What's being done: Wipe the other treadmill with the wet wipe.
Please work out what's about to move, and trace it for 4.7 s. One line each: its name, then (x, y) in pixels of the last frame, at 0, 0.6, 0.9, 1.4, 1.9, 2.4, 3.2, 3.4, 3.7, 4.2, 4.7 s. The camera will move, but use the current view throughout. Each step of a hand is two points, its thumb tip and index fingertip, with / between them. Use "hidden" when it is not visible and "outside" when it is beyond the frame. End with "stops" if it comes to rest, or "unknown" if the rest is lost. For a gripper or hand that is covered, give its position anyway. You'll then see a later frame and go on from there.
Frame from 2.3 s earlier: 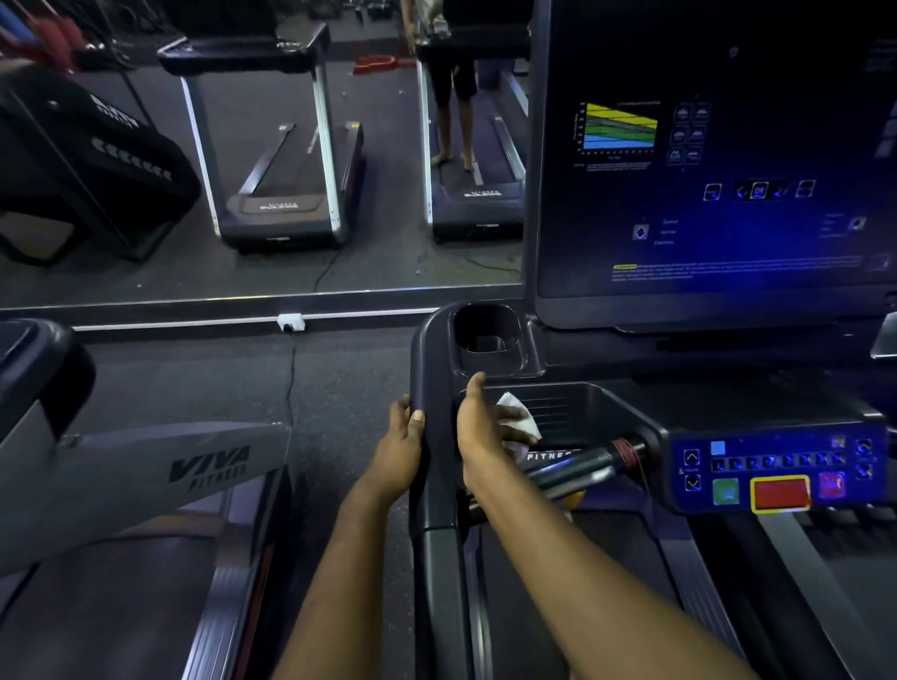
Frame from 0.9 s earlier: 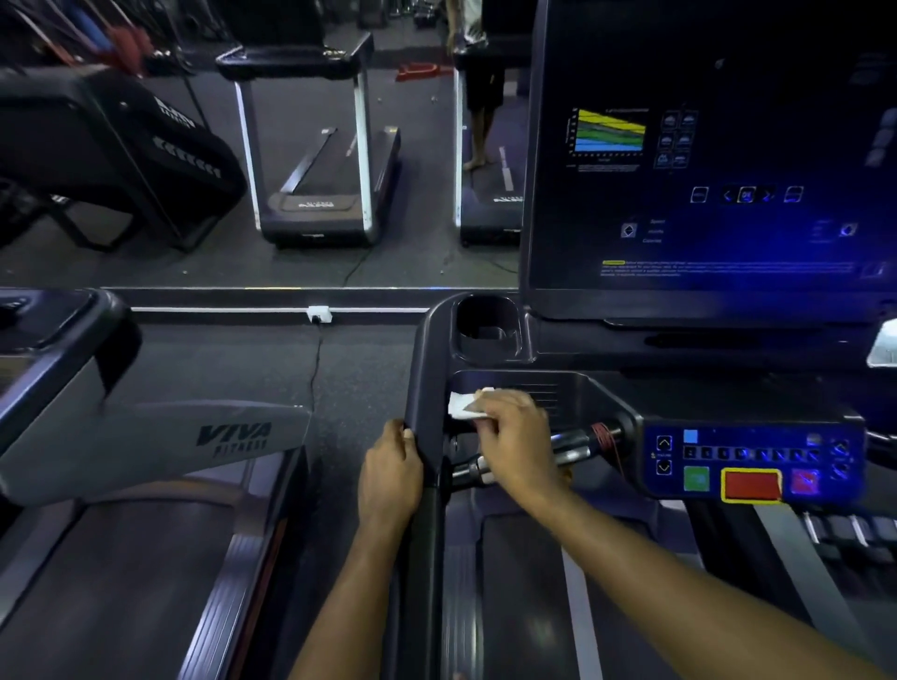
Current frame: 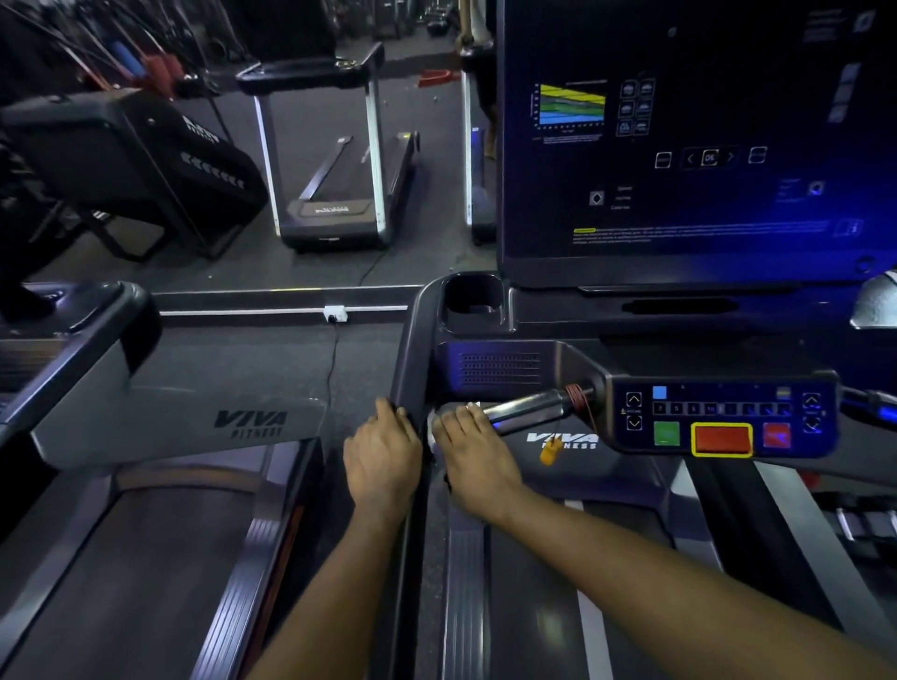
white wet wipe: (443, 421) (442, 426) (496, 412) (489, 418) (478, 416) (551, 403) (544, 401) (501, 444) (499, 407) (453, 432) (542, 436)
left hand: (399, 413)/(394, 422) (397, 413)/(395, 424) (393, 415)/(393, 427) (393, 415)/(393, 427) (392, 419)/(393, 425) (388, 424)/(392, 426) (391, 421)/(392, 424) (390, 422)/(391, 425) (389, 422)/(391, 428) (389, 416)/(392, 426) (421, 412)/(414, 392)
right hand: (451, 461)/(445, 424) (447, 466)/(441, 426) (512, 441)/(499, 411) (477, 488)/(480, 412) (458, 424)/(485, 415) (495, 402)/(565, 405) (589, 399)/(555, 379) (542, 415)/(512, 410) (534, 400)/(503, 393) (470, 407)/(453, 414) (549, 423)/(551, 415)

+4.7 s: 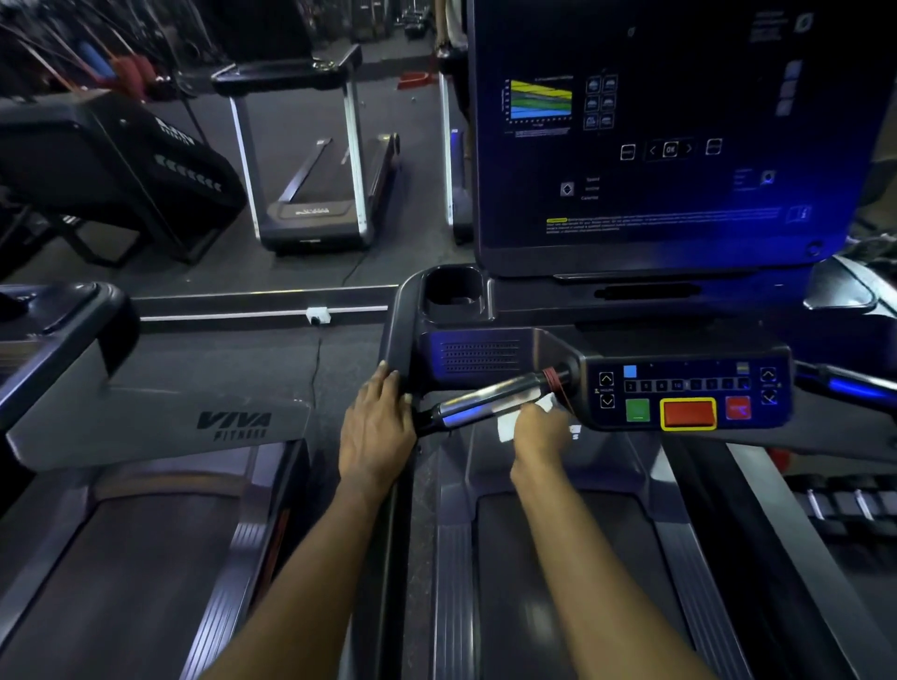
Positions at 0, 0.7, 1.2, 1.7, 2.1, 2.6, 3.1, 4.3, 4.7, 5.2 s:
white wet wipe: (521, 418) (536, 341) (552, 335) (575, 333) (572, 330) (609, 328) (626, 326) (631, 322) (704, 321) (697, 320)
left hand: (404, 398)/(397, 380) (411, 394)/(403, 374) (410, 393)/(405, 355) (422, 370)/(418, 321) (508, 325)/(532, 293) (523, 313)/(554, 264) (525, 317)/(555, 266) (567, 298)/(599, 266) (559, 310)/(600, 268) (552, 310)/(600, 267)
right hand: (527, 405)/(529, 398) (532, 357)/(528, 355) (534, 351)/(556, 324) (539, 347)/(580, 341) (530, 352)/(567, 321) (562, 326)/(602, 325) (582, 319)/(602, 330) (588, 317)/(598, 328) (652, 308)/(669, 327) (645, 313)/(670, 342)

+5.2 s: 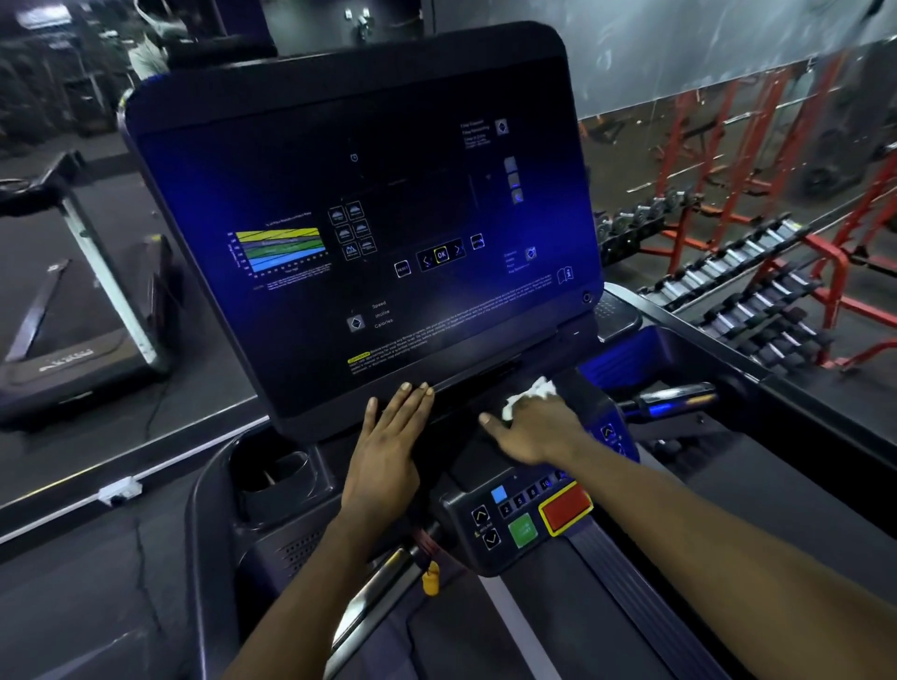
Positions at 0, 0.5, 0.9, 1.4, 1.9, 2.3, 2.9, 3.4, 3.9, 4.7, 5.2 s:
white wet wipe: (531, 397) (533, 396) (492, 430) (548, 415) (527, 434) (574, 403) (573, 375) (575, 373) (583, 369) (580, 371) (578, 390)
left hand: (394, 453)/(424, 388) (393, 453)/(424, 383) (391, 450)/(427, 382) (390, 449)/(426, 383) (396, 448)/(426, 389) (424, 426)/(446, 383) (467, 402)/(482, 351) (466, 403)/(483, 349) (465, 407)/(484, 349) (464, 407)/(483, 349) (453, 404)/(482, 355)
right hand: (485, 412)/(517, 420) (491, 408)/(511, 411) (473, 446)/(481, 443) (515, 430)/(537, 437) (493, 458)/(505, 434) (535, 421)/(553, 408) (531, 387)/(562, 368) (520, 394)/(565, 370) (526, 383)/(575, 368) (527, 382)/(568, 364) (539, 410)/(564, 388)

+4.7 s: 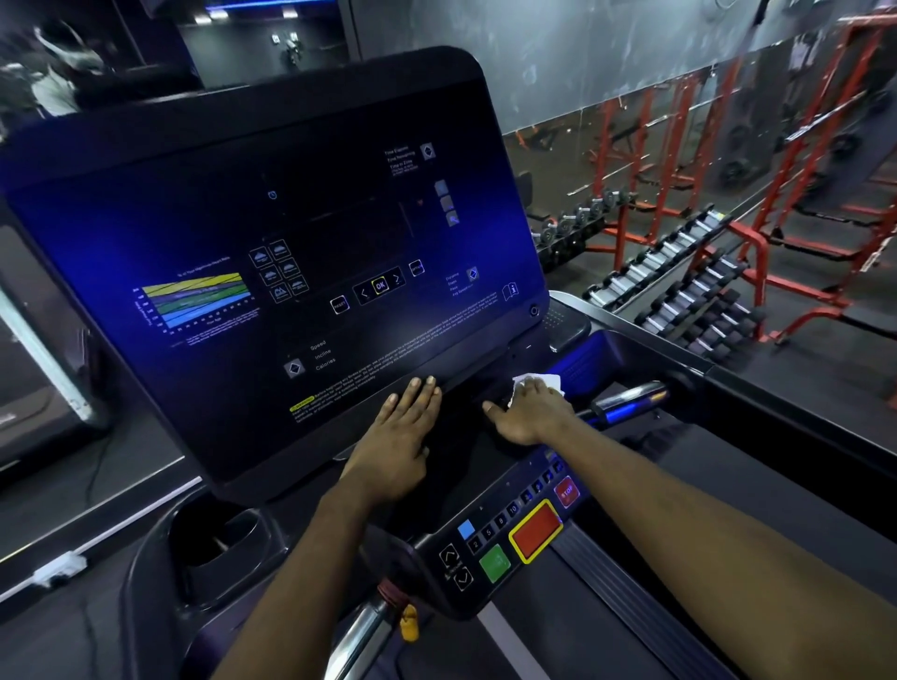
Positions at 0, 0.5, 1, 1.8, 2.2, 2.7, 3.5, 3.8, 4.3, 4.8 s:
white wet wipe: (535, 386) (535, 406) (541, 417) (437, 523) (450, 549) (463, 575) (502, 505) (507, 494) (565, 442) (591, 453)
left hand: (422, 439)/(435, 377) (409, 438)/(434, 383) (378, 464)/(404, 401) (350, 490)/(384, 430) (374, 589)/(382, 521) (382, 598)/(383, 531) (416, 553)/(411, 512) (420, 545)/(419, 513) stops
right hand: (484, 403)/(524, 379) (498, 432)/(521, 405) (510, 438)/(521, 416) (421, 591)/(424, 529) (428, 622)/(434, 550) (432, 653)/(448, 570) (465, 559)/(497, 497) (467, 550)/(501, 487) (518, 468)/(558, 433) (537, 466)/(585, 446)

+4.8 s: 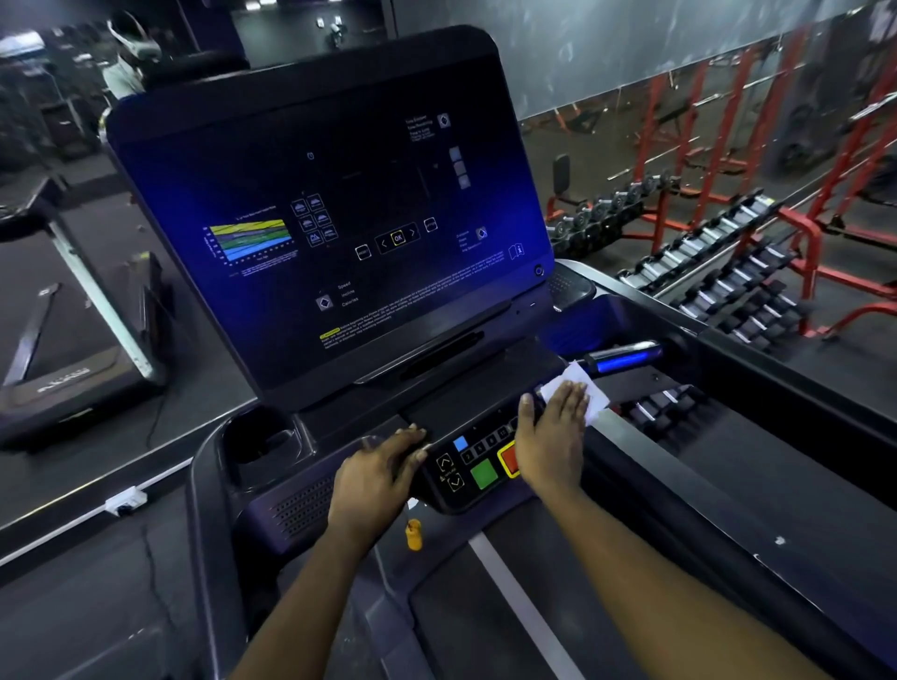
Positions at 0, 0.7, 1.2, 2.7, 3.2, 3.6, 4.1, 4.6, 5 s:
white wet wipe: (576, 391) (555, 399) (477, 458) hidden (501, 495) (436, 517) (424, 530) (513, 449) (587, 387)
left hand: (422, 448)/(423, 428) (414, 471)/(420, 428) (393, 491)/(399, 478) (385, 509)/(371, 497) (379, 541)/(355, 495) (368, 558)/(353, 494) (366, 558)/(354, 492) (405, 486)/(399, 440) (481, 426)/(470, 403)
right hand: (527, 399)/(573, 387) (501, 404)/(550, 394) (440, 503)/(472, 454) unknown

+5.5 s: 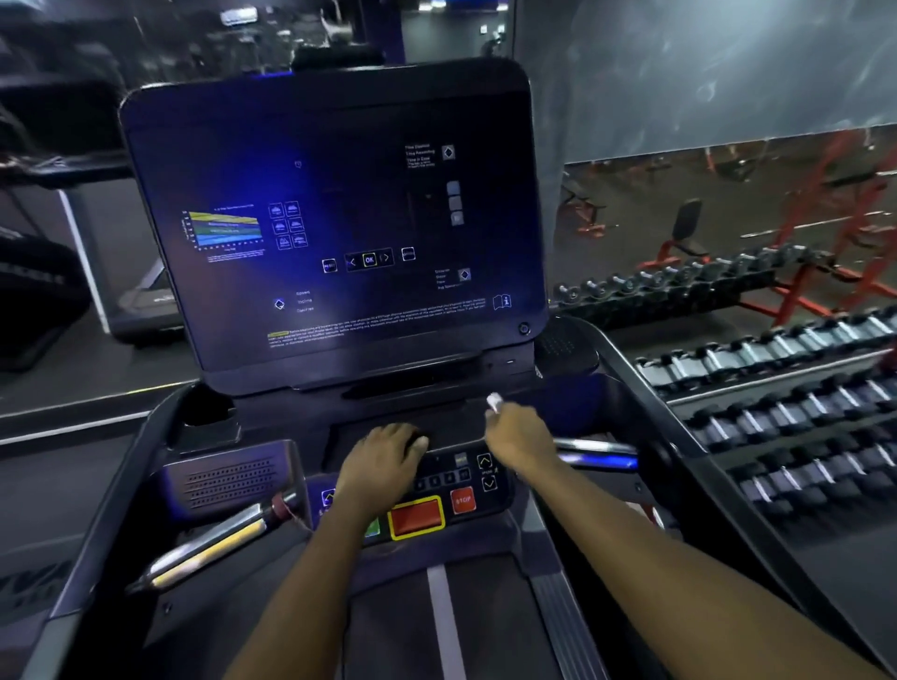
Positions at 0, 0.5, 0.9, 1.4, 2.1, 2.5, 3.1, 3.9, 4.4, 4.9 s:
white wet wipe: (496, 404) (500, 406) (462, 402) (500, 418) (536, 442) (560, 446) (605, 449) (588, 444) (610, 457) (556, 442)
left hand: (425, 437)/(417, 435) (419, 433)/(420, 425) (351, 441)/(365, 424) (437, 427)/(449, 419) (485, 435)/(488, 407) (488, 432)/(488, 414) (506, 421)/(500, 419) (504, 416)/(503, 413) (503, 414)/(505, 401) (502, 413)/(504, 403)
right hand: (494, 410)/(499, 419) (477, 396)/(496, 414) (419, 417)/(453, 408) (475, 436)/(506, 428) (496, 459)/(517, 440) (534, 452)/(553, 437) (569, 447)/(607, 441) (634, 437)/(597, 429) (595, 409)/(598, 453) (559, 410)/(569, 448)

